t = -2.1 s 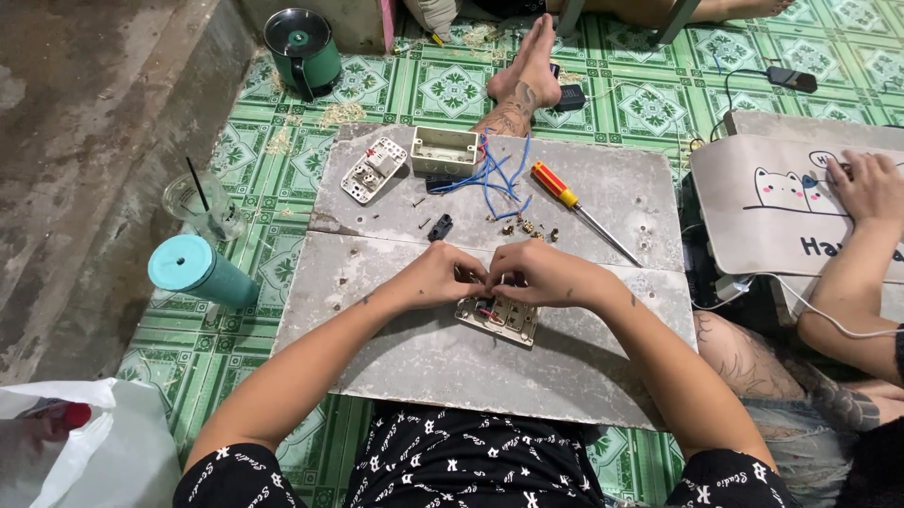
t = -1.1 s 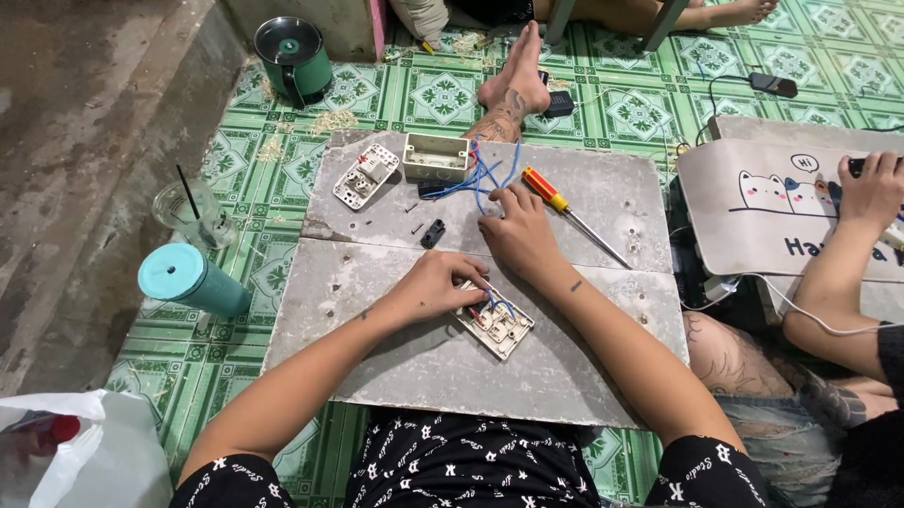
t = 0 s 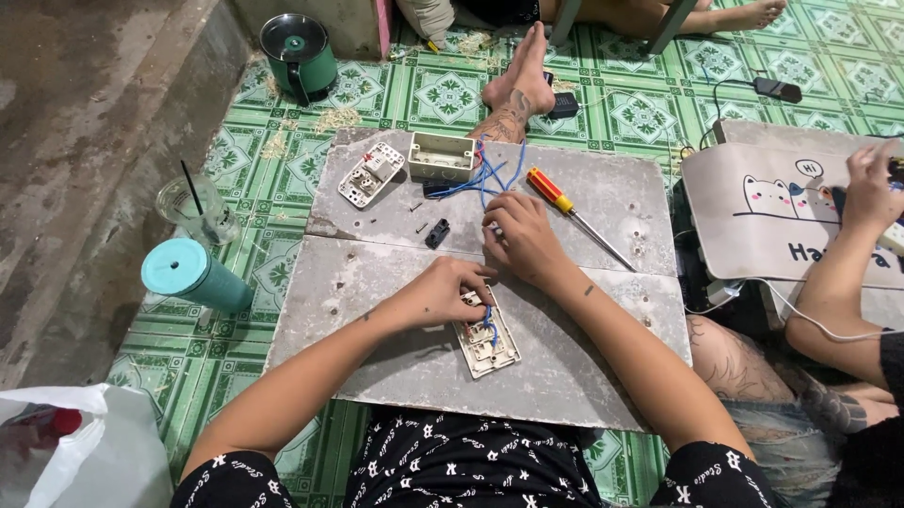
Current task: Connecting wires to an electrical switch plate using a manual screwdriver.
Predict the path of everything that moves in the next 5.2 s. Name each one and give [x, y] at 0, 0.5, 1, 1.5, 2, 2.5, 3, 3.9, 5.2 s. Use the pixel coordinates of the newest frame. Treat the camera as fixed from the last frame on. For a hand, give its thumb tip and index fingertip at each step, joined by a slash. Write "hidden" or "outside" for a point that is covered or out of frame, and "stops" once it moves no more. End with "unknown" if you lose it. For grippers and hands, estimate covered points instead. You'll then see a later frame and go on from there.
cream switch plate with wires: [486, 333] [490, 314] [478, 251] [473, 254] [474, 252] [474, 257] [484, 256] [489, 262] [488, 269]
left hand: [483, 309]/[492, 300] [485, 295]/[494, 285] [465, 230]/[460, 219] [464, 231]/[461, 217] [460, 233]/[461, 217] [460, 234]/[461, 220] [468, 236]/[468, 222] [476, 244]/[475, 231] [478, 246]/[479, 233]
right hand: [487, 234]/[484, 225] [506, 224]/[504, 218] [505, 230]/[505, 230] [483, 254]/[479, 251] [489, 245]/[484, 243] [478, 255]/[475, 248] [488, 246]/[487, 237] [494, 243]/[491, 231] [489, 249]/[486, 240]

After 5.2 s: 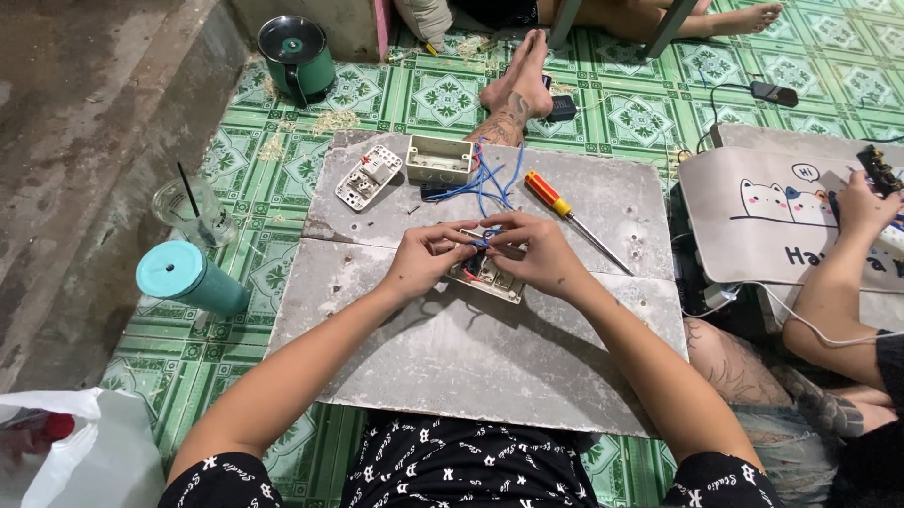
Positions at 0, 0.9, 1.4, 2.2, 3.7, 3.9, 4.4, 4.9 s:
cream switch plate with wires: [487, 274] [474, 247] [480, 243] [536, 271] [529, 273] stops
red and yellow screwdriver: [568, 214] [556, 208] [627, 152] [617, 218] [591, 218] [590, 214] [590, 204] [596, 193]
left hand: [477, 251]/[478, 238] [460, 229]/[459, 223] [461, 230]/[460, 224] [517, 251]/[511, 252] [508, 255]/[500, 255] stops
right hand: [488, 254]/[484, 245] [553, 212]/[552, 189] [619, 158]/[641, 121] [627, 220]/[670, 144] [596, 228]/[621, 167] [596, 224]/[625, 161] [605, 212]/[644, 143] [612, 203]/[663, 119]

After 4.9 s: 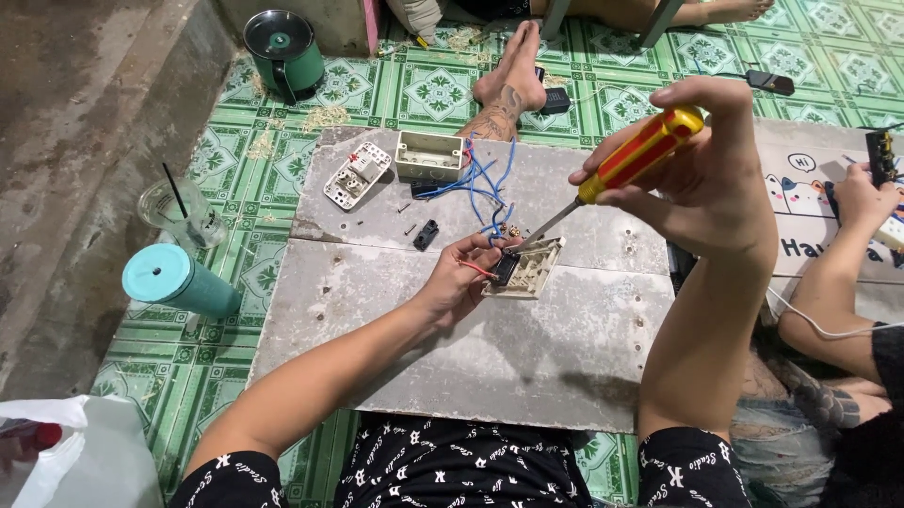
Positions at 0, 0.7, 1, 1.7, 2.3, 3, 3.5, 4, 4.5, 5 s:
cream switch plate with wires: [523, 270] [520, 262] [515, 258] [512, 252] stops
red and yellow screwdriver: [589, 192] [589, 185] [588, 183] [584, 178] [579, 177] [580, 181] [580, 185] [577, 186] [580, 190] [572, 183]
left hand: [500, 252]/[499, 248] [495, 248]/[492, 246] [491, 245]/[489, 241] [486, 241]/[483, 240] stops
right hand: [606, 201]/[659, 113] [643, 155]/[656, 89] [648, 154]/[664, 69] [644, 133]/[652, 78] [643, 137]/[656, 74] [629, 149]/[646, 79] [632, 148]/[642, 79] [626, 156]/[640, 85] [616, 171]/[637, 93] [616, 159]/[630, 82]

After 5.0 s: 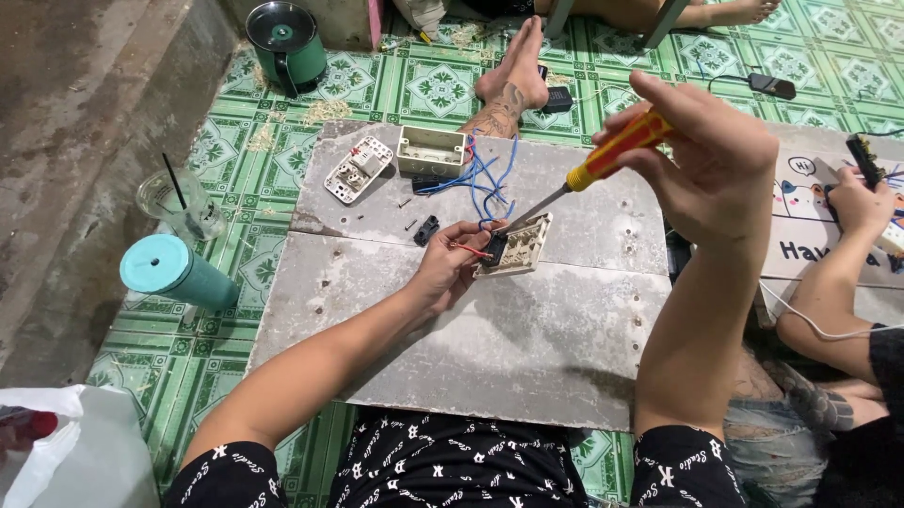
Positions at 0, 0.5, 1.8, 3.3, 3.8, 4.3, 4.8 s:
red and yellow screwdriver: [579, 178] [578, 175] [570, 196] [565, 183] [583, 170] [583, 178] [589, 179]
right hand: [623, 154]/[641, 76] [630, 141]/[639, 75] [612, 189]/[628, 123] [609, 170]/[622, 94] [625, 149]/[642, 80] [635, 159]/[646, 85] [636, 154]/[648, 81]

